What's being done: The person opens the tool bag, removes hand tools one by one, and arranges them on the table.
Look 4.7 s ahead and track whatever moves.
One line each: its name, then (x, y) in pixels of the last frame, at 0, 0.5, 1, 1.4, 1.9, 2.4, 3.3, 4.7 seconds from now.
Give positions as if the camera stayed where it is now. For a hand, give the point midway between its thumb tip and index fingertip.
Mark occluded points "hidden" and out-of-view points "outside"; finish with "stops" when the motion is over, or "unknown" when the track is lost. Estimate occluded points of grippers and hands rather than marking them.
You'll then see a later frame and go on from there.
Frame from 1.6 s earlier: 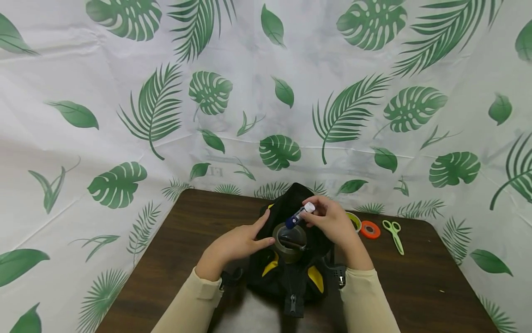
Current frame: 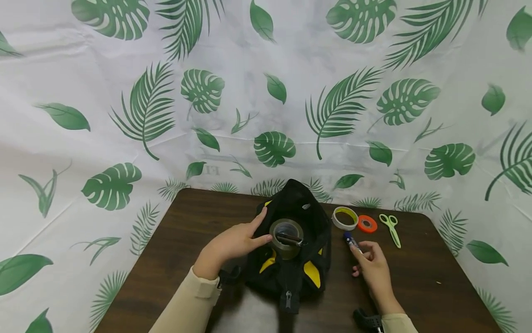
right hand: (358, 245) (353, 242) (360, 243) (357, 245) (355, 244) (371, 240) (339, 222) (284, 226)

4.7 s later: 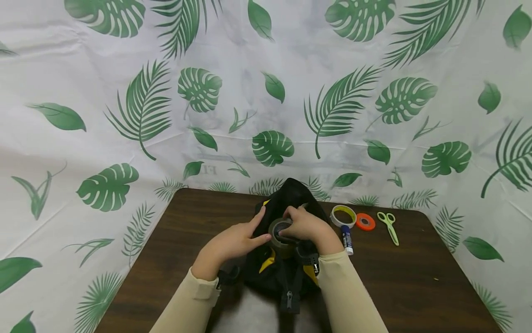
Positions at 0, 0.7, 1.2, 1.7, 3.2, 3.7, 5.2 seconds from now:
black and silver utility knife: (286, 238) (284, 239) (286, 237) (292, 215) (330, 218) (364, 241) (370, 251)
right hand: (283, 226) (292, 236) (291, 228) (298, 210) (334, 229) (363, 250) (374, 264)

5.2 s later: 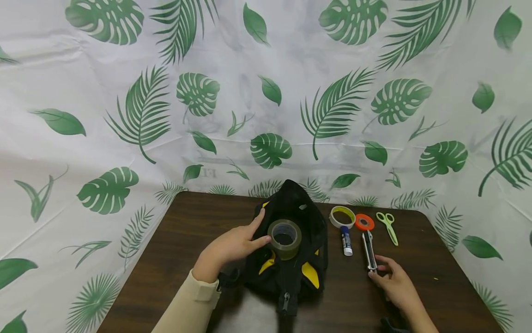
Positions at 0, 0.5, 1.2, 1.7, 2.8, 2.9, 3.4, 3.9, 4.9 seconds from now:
right hand: (373, 264) (372, 262) (367, 254) (337, 252) (287, 208) (284, 204) (274, 208) (277, 220) (279, 231)

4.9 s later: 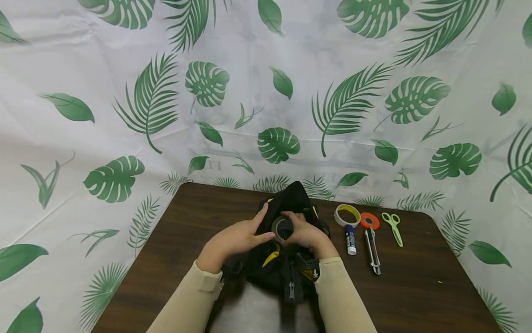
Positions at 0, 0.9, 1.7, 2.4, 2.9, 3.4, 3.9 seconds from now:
clear packing tape roll: (286, 231) (287, 227) (295, 223) (330, 210) (357, 222) (385, 252) (406, 259)
right hand: (284, 228) (288, 220) (295, 212) (331, 205) (361, 217) (390, 244) (411, 251)

